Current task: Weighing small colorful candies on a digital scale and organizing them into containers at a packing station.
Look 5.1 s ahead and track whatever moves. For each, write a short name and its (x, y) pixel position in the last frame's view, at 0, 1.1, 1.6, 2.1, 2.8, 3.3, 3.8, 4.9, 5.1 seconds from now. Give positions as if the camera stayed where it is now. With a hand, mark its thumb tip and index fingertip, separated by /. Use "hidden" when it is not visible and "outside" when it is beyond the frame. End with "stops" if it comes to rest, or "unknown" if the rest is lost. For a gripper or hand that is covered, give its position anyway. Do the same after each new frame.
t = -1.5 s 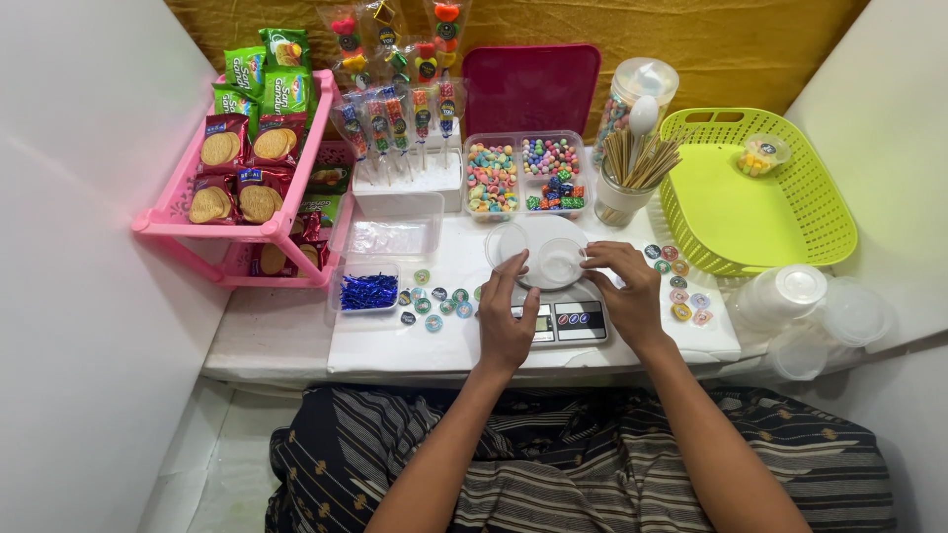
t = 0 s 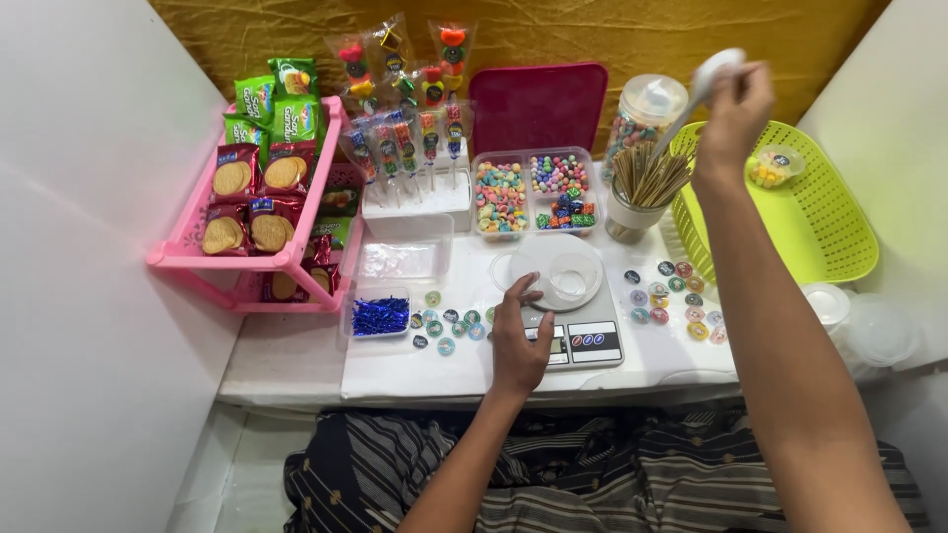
white plastic spoon: (702, 86) (630, 218) (593, 222) (565, 167) (552, 169) (553, 163) (561, 169) stops
right hand: (728, 65)/(721, 81) (616, 257)/(609, 235) (610, 227)/(588, 226) (573, 156)/(570, 166) (553, 134)/(561, 148) (550, 136)/(562, 145) (566, 153)/(564, 164) (577, 182)/(568, 171) (571, 184)/(562, 167)

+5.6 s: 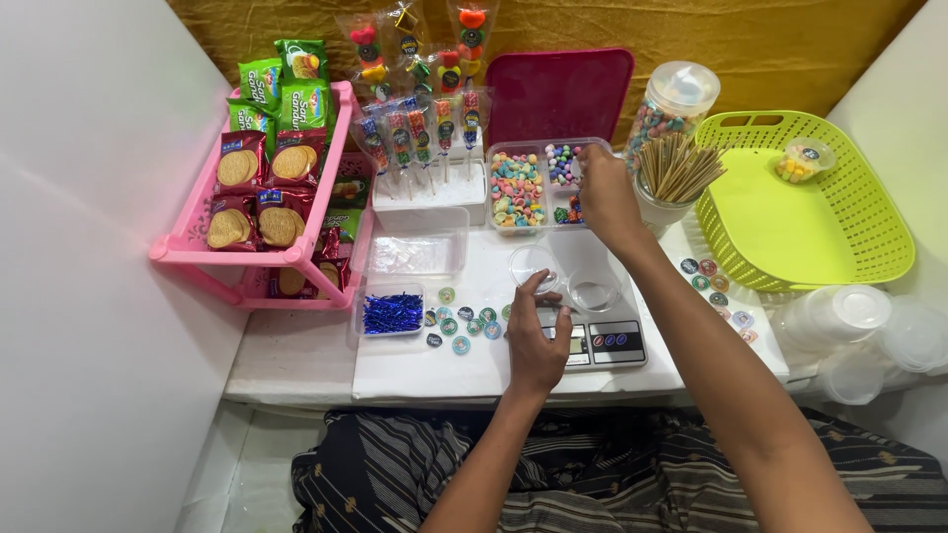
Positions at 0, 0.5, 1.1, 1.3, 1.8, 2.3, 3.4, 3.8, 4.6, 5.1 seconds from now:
white plastic spoon: (578, 167) (571, 163) (573, 164) (573, 164) (583, 165) (584, 164) (587, 167) (607, 184) (599, 272) (595, 273)
few small blue and white candies: hidden hidden hidden hidden hidden (566, 161) (565, 158) (579, 171) (572, 268) (571, 273)
left hand: (563, 311)/(547, 273) (564, 310)/(548, 272) (565, 310)/(549, 272) (565, 310)/(549, 273) (564, 312)/(549, 274) (564, 311)/(550, 273) (562, 308)/(541, 265) (560, 305)/(517, 256) stops
right hand: (593, 175)/(581, 160) (584, 161)/(576, 156) (581, 162)/(571, 157) (580, 162)/(573, 159) (601, 166)/(586, 158) (605, 160)/(590, 156) (615, 173)/(600, 162) (653, 192)/(626, 177) (633, 274)/(606, 268) (622, 283)/(598, 276)

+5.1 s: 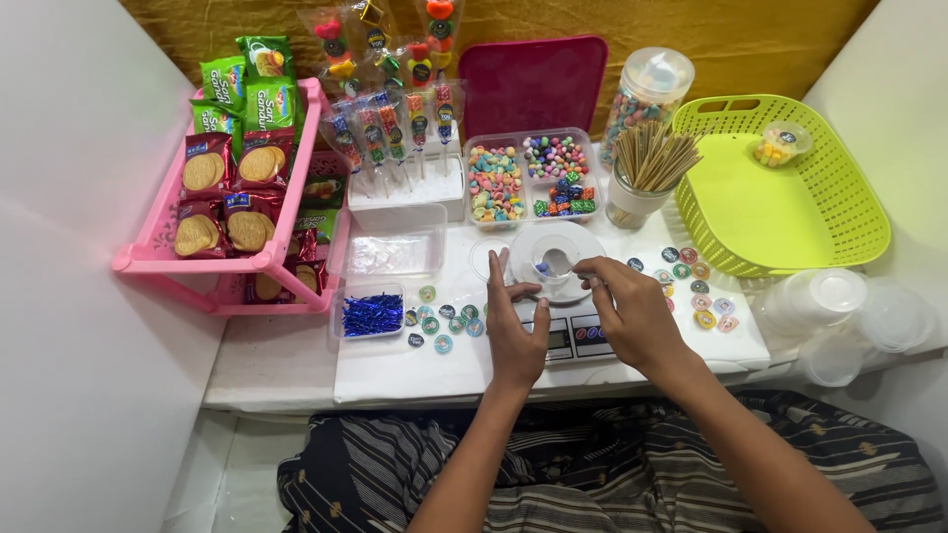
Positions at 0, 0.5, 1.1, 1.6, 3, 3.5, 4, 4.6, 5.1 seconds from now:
white plastic spoon: (570, 266) (578, 260) (571, 263) (580, 263) (540, 158) (543, 159) (551, 164) (563, 169) (546, 162)
right hand: (597, 276)/(573, 270) (606, 267)/(585, 259) (601, 270)/(582, 269) (609, 260)/(590, 264) (543, 129)/(543, 145) (544, 128)/(543, 146) (566, 141)/(555, 154) (593, 161)/(575, 162) (556, 146)/(555, 153)

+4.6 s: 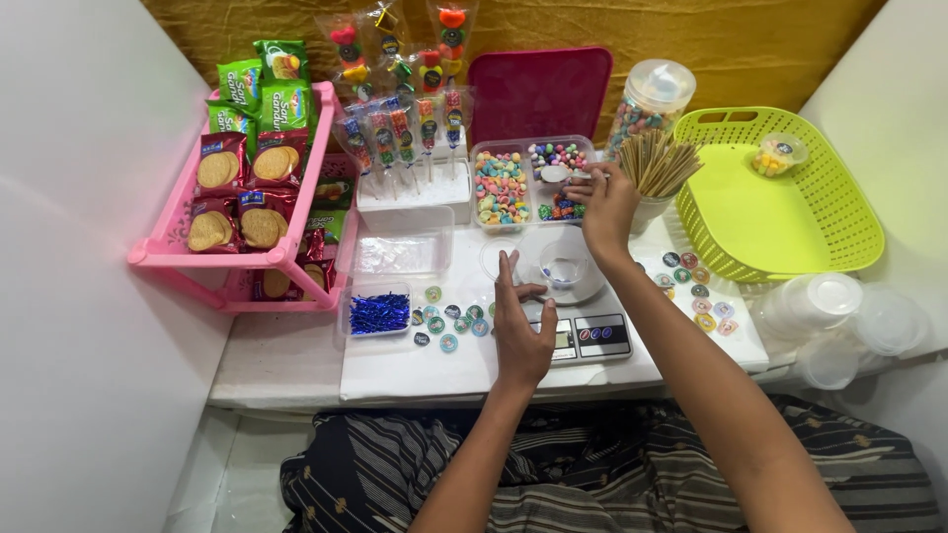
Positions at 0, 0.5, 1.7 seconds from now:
white plastic spoon: (570, 175) (554, 168) (549, 165)
right hand: (600, 168)/(583, 168) (564, 152)/(563, 159) (549, 137)/(549, 150)

